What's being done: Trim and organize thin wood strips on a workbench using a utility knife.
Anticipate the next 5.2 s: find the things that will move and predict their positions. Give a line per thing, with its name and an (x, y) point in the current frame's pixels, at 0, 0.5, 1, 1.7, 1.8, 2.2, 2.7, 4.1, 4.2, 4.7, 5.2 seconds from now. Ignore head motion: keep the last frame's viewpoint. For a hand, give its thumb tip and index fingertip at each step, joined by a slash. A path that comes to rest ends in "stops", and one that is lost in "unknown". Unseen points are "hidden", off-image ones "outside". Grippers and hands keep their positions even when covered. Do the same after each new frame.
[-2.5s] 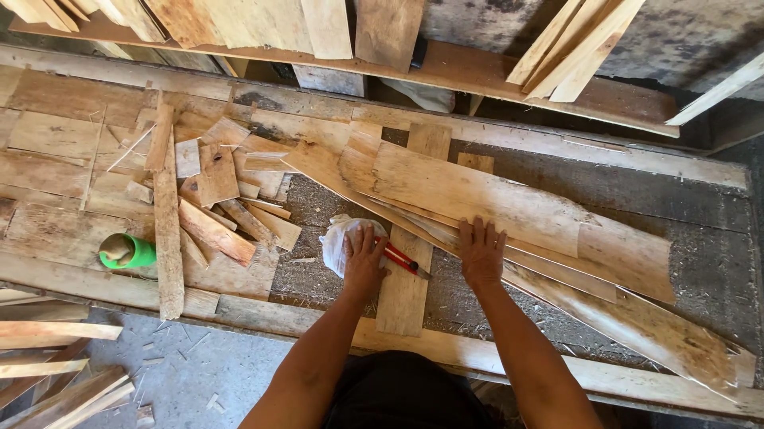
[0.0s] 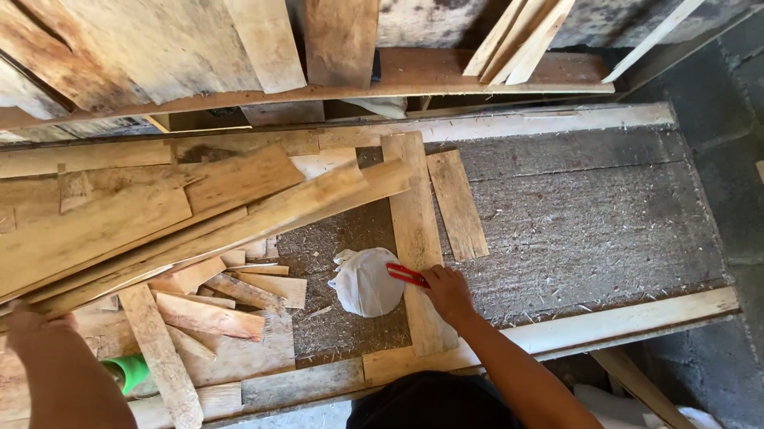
red utility knife: (407, 275) (462, 254) (493, 240) (500, 251) (500, 251) (500, 251) (500, 251) (603, 256) (607, 254) (618, 251) (618, 251)
wide veneer sheet with jagged ends: (86, 236) (56, 255) (56, 255) (71, 245) (76, 241) (86, 229) (120, 197) (510, 185) (473, 186) (432, 177) (494, 149)
short rectangular wood strip: (457, 205) (457, 205) (457, 205) (453, 193) (453, 192) (456, 199) (531, 224) stops
left hand: outside (52, 360)/(58, 341) (195, 237)/(187, 236) (198, 219)/(167, 215) (195, 219)/(173, 217) (159, 206)/(147, 209) (159, 180)/(163, 172) (519, 214)/(518, 202) (460, 221)/(451, 212) (429, 207)/(414, 203) (464, 175)/(462, 171)
right hand: (423, 292)/(422, 274) (474, 278)/(474, 262) (490, 259)/(508, 249) (451, 241)/(475, 208) (451, 242)/(477, 208) (472, 232)/(479, 218) (540, 249)/(541, 241) (601, 274)/(601, 264) (602, 269)/(605, 259) (560, 259)/(579, 241) (540, 262)/(562, 240)

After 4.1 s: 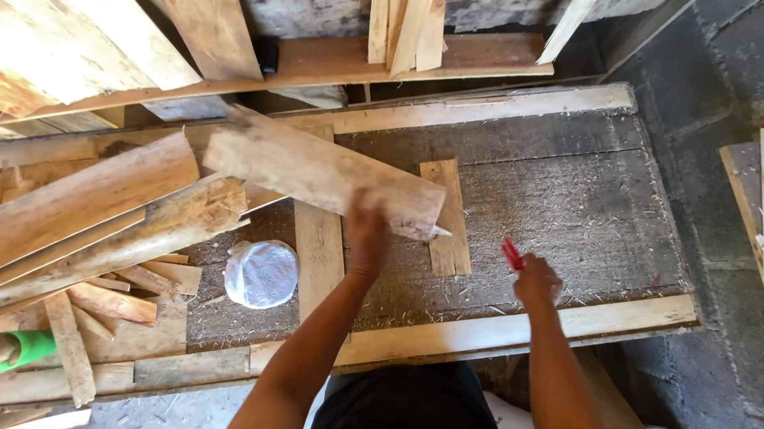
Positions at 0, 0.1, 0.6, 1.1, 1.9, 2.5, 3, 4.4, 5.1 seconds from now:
red utility knife: (514, 256) (522, 254) (534, 251) stops
wide veneer sheet with jagged ends: (325, 175) (331, 177) (333, 169) (362, 139) (422, 223) (419, 217) (420, 217) (439, 250) (438, 245)
short rectangular wood strip: (448, 218) (448, 218) (448, 218) (453, 217) (414, 227) (409, 226) (411, 225) (420, 193) (419, 190)
left hand: (382, 208)/(382, 194) (342, 214)/(333, 205) (342, 201)/(331, 196) (351, 167)/(350, 162) (393, 235)/(391, 226) (393, 237)/(387, 229) (393, 240)/(388, 229) (421, 241)/(413, 218) (419, 243)/(410, 216)
right hand: (521, 276)/(523, 265) (525, 270)/(530, 260) (478, 257)/(502, 239) (452, 260)/(480, 238) (441, 262)/(443, 253) (429, 265)/(435, 243) (412, 284)/(437, 242) (443, 232)/(446, 218) (443, 232)/(445, 215)

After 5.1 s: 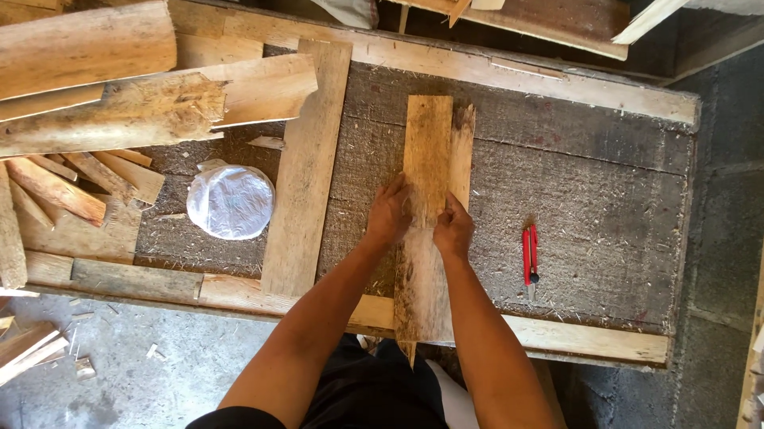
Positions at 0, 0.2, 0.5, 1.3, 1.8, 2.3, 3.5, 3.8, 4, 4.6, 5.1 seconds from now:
left hand: (411, 216)/(410, 184) (410, 216)/(411, 186) (415, 222)/(409, 185) (407, 209)/(408, 186) (398, 179)/(402, 170) (395, 178)/(402, 169) (406, 178)/(405, 144) (414, 173)/(420, 170) (413, 178)/(418, 170) (409, 174)/(404, 154) (404, 175)/(404, 155)
right hand: (440, 210)/(448, 193) (437, 214)/(449, 194) (417, 232)/(449, 196) stops

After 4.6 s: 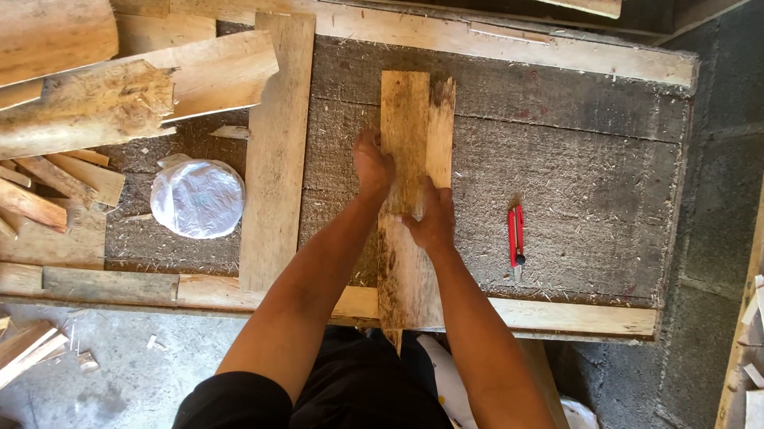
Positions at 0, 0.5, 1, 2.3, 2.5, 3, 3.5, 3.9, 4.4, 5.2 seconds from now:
red utility knife: (516, 237) (516, 237) (516, 237) (521, 237) (547, 208) (457, 136) (434, 98) (431, 100) (430, 112) (427, 132)
left hand: (385, 157)/(379, 135) (380, 157)/(380, 135) (385, 149)/(393, 127) (412, 197)/(406, 137) (411, 199)/(404, 136) (411, 195)/(411, 132) (410, 194)/(408, 131) (409, 194)/(411, 131) (410, 195)/(409, 131) (408, 181)/(410, 134)
right hand: (397, 219)/(427, 176) (397, 219)/(427, 175) (398, 219)/(427, 174) (513, 223)/(525, 221) (547, 202)/(551, 202) (451, 152)/(462, 129) (433, 135)/(445, 91) (428, 138)/(439, 97) (432, 150)/(438, 110) (422, 175)/(435, 132)

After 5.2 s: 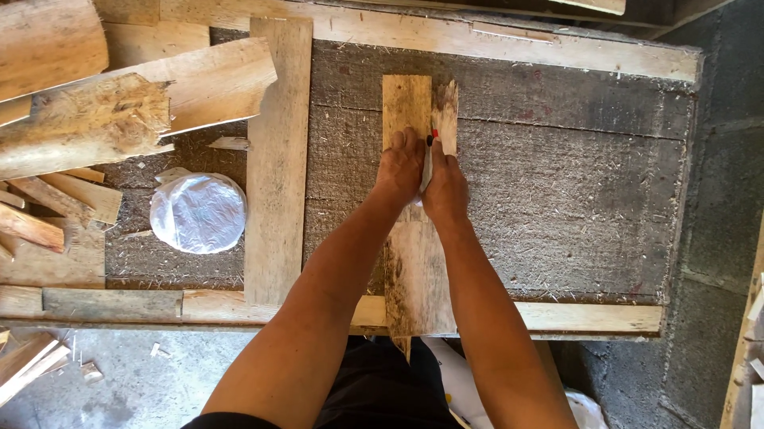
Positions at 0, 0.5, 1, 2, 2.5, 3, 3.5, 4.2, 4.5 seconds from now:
red utility knife: (432, 139) (432, 151) (432, 159) (433, 202) (431, 225) (433, 240) (439, 235) (442, 101) (437, 101)
right hand: (427, 182)/(440, 138) (429, 196)/(439, 150) (431, 206)/(439, 159) (437, 242)/(439, 200) (436, 268)/(438, 224) (437, 281)/(440, 239) (456, 264)/(448, 234) (447, 134)/(452, 90) (439, 134)/(447, 92)

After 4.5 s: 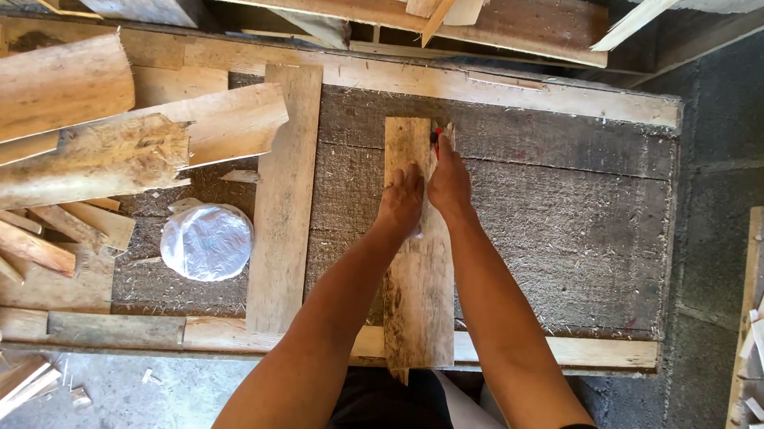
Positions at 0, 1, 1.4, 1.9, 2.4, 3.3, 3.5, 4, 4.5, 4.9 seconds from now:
red utility knife: (436, 142) (433, 157) (431, 181) (431, 217) (431, 246) (480, 280) (478, 282) (473, 281) (475, 257) (468, 223)
wide veneer sheet with jagged ends: (421, 247) (421, 247) (421, 247) (421, 247) (421, 247) (421, 247) (421, 248) (420, 249) (426, 214) (415, 181)
short rectangular wood strip: (407, 176) (406, 177) (407, 177) (407, 179) (408, 181) (409, 180) (408, 183) (408, 183) (405, 168) (398, 192)
left hand: (415, 235)/(414, 172) (413, 233)/(415, 173) (412, 221)/(416, 176) (415, 229)/(415, 176) (416, 232)/(416, 176) (415, 235)/(417, 177) (410, 237)/(400, 195) (407, 239)/(382, 214) (388, 216)/(386, 208) (379, 233)/(379, 225)
right hand: (437, 172)/(445, 134) (439, 191)/(440, 154) (433, 217)/(438, 179) (436, 258)/(438, 215) (436, 290)/(437, 244) (443, 306)/(455, 284) (431, 309)/(462, 283) (444, 297)/(454, 286) (451, 269)/(456, 261) (440, 233)/(445, 223)

